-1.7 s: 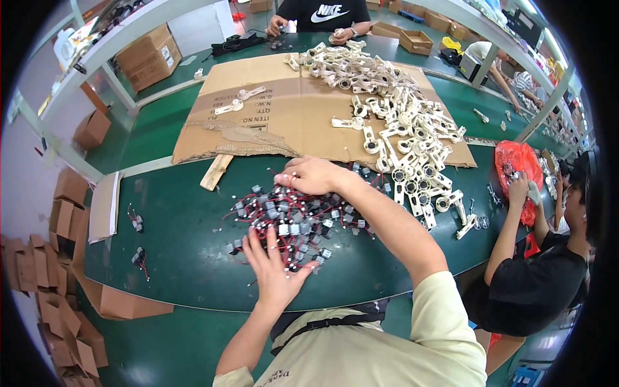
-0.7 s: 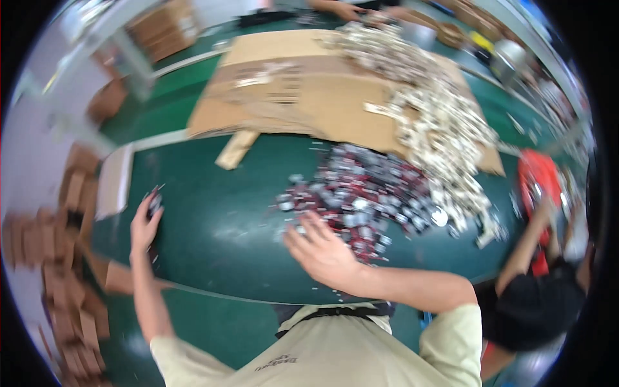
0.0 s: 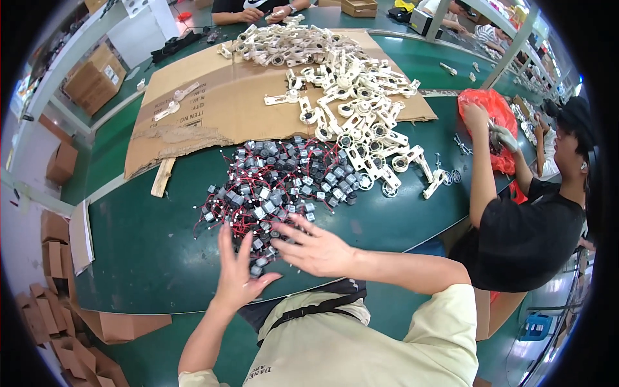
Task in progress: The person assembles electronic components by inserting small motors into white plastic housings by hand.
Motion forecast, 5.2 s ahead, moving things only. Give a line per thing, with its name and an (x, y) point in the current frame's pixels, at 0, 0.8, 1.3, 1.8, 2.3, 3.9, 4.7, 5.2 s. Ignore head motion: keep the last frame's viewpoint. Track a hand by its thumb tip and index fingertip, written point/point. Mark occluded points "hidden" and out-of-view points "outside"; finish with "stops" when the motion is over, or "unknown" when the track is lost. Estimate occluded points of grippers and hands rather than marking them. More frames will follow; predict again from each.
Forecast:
pile of small motors with red wires: (276, 193) (291, 186) stops
pile of white plastic housings: (353, 95) (353, 95) (344, 81) (353, 89) (360, 87) (366, 84) (368, 94) (386, 101)
left hand: (278, 275)/(247, 232) (286, 277)/(241, 241) (253, 273)/(230, 257) (249, 277)/(232, 261) (253, 272)/(238, 257) (240, 272)/(234, 265) stops
right hand: (297, 262)/(288, 254) (310, 270)/(313, 230) (280, 125)/(280, 111) (315, 118)/(315, 109) (285, 98)/(291, 76) (294, 81)/(295, 72) (325, 137)/(330, 121) (365, 193)/(369, 172)

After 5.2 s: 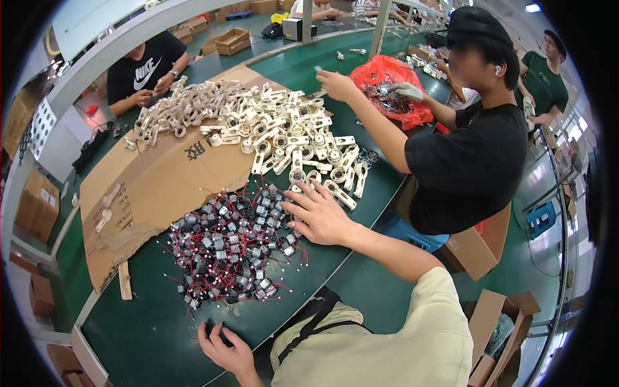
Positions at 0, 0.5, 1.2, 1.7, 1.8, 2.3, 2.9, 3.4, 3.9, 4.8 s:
pile of white plastic housings: (276, 126) (274, 127) (219, 120) stops
left hand: (223, 334)/(217, 329) (223, 332)/(218, 329) (220, 351)/(211, 349) unknown
right hand: (291, 219)/(285, 200) (287, 200)/(278, 182) (188, 317)/(171, 305) outside outside outside outside outside outside outside

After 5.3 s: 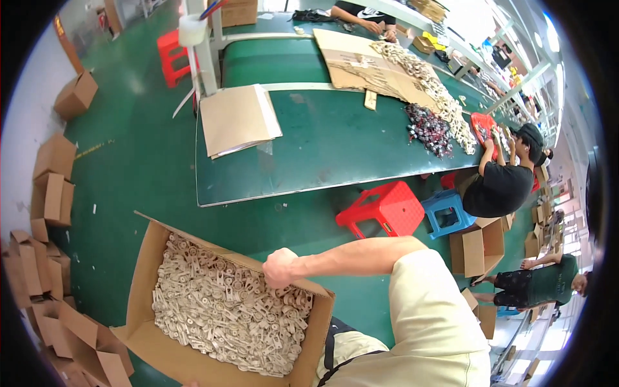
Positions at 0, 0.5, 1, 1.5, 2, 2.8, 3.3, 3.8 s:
large open cardboard box: (227, 305) (250, 320) (267, 329) (285, 324) (324, 291) (326, 250) (312, 240) (283, 236)
bulk batch of white plastic housings: (230, 305) (282, 352) (310, 367) (324, 377) (357, 349) (380, 292) (358, 278) (350, 265)
left hand: (194, 382)/(193, 385) outside outside outside outside unknown
right hand: (275, 281)/(279, 278) (394, 315)/(405, 305) (428, 332)/(434, 321) (483, 319)/(486, 312) (494, 314)/(495, 310) (516, 101)/(508, 102) (500, 75)/(476, 66) (468, 7)/(455, 39)

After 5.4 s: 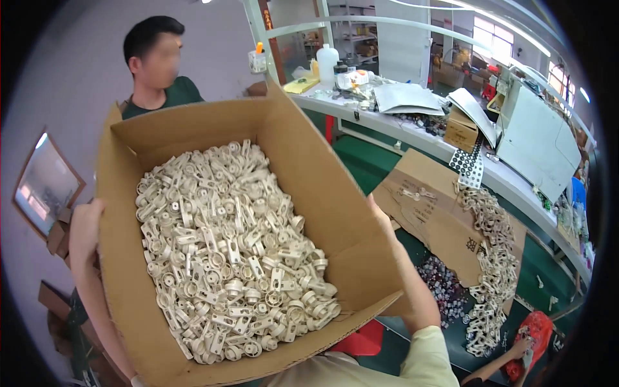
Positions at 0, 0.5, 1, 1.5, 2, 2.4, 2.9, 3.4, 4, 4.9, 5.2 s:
large open cardboard box: (242, 237) (243, 232) (251, 220) (257, 206) (263, 215) (259, 220) (336, 201) stops
bulk batch of white plastic housings: (232, 252) (235, 236) (278, 231) (294, 221) (336, 226) (385, 200) (359, 199) (360, 225) (351, 219) (355, 232) (376, 216)
left hand: (92, 214)/(91, 225) (172, 195)/(164, 214) (136, 279)/(134, 278) (124, 271)/(129, 274) (121, 276)/(129, 273) (258, 368)/(264, 364) (396, 286)/(367, 275) (384, 275)/(363, 264) (363, 273)/(332, 283) (443, 219)/(435, 203) (428, 231)/(425, 219)
right hand: (396, 234)/(361, 233) (342, 257)/(348, 257) (344, 276)/(349, 279) (344, 270)/(348, 273) (371, 265)/(370, 266) (323, 187)/(316, 178) (276, 217)/(266, 213) (318, 224)/(313, 223) (277, 166)/(272, 161) (412, 183)/(408, 181) (393, 166)/(388, 165)

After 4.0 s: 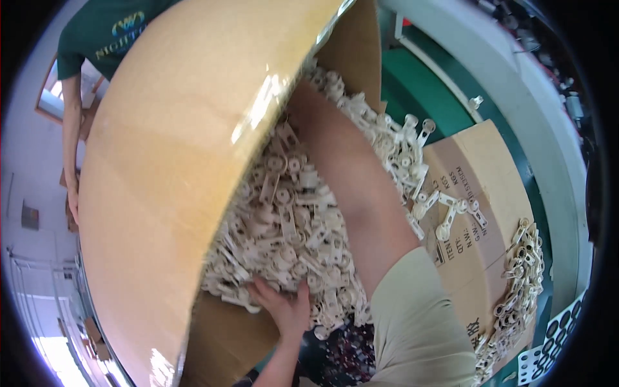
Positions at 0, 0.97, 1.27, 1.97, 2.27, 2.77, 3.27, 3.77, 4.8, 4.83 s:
large open cardboard box: (193, 174) (193, 174) (193, 174) (193, 174) (193, 174) (193, 174) (193, 174) (195, 169) (134, 171) (129, 173)
bulk batch of white plastic housings: (305, 218) (346, 214) (364, 224) (399, 213) (368, 221) (364, 225) (364, 246) (402, 318) stops
left hand: (306, 284)/(255, 275) (466, 284)/(475, 252) (421, 303)/(432, 282) (304, 250)/(272, 246) (357, 250)/(308, 230) (364, 278)/(338, 244) (274, 335)/(278, 329) (223, 231)/(246, 224) (152, 208)/(166, 198) (138, 203)/(151, 193)
right hand: (241, 86)/(248, 76) (469, 191)/(465, 183) (447, 155)/(441, 145) (254, 168)/(250, 145) (292, 181)/(287, 156) (358, 199)/(359, 183) (401, 225)/(399, 208) (234, 363)/(240, 337) (201, 348)/(229, 337) (194, 350)/(223, 336)

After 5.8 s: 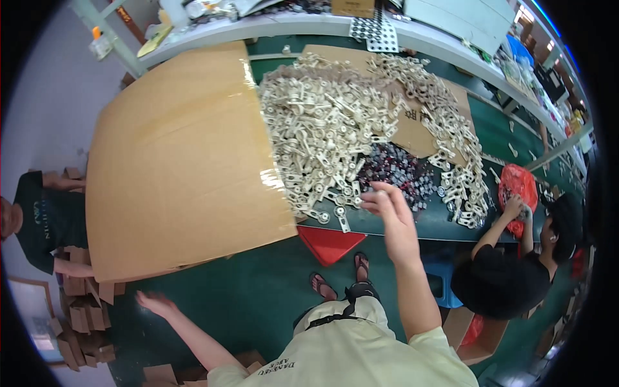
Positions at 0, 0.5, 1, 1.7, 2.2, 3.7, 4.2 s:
large open cardboard box: (189, 169) (189, 169) (205, 163) (231, 155) (221, 172) (198, 166) (187, 175)
left hand: (139, 292)/(138, 293) (233, 277)/(217, 274) unknown
right hand: (380, 196)/(371, 188) (425, 227)/(420, 223) (394, 276)/(389, 274) (303, 236)/(296, 219) (294, 232)/(296, 226) (250, 97)/(240, 114) (255, 84)/(248, 95)

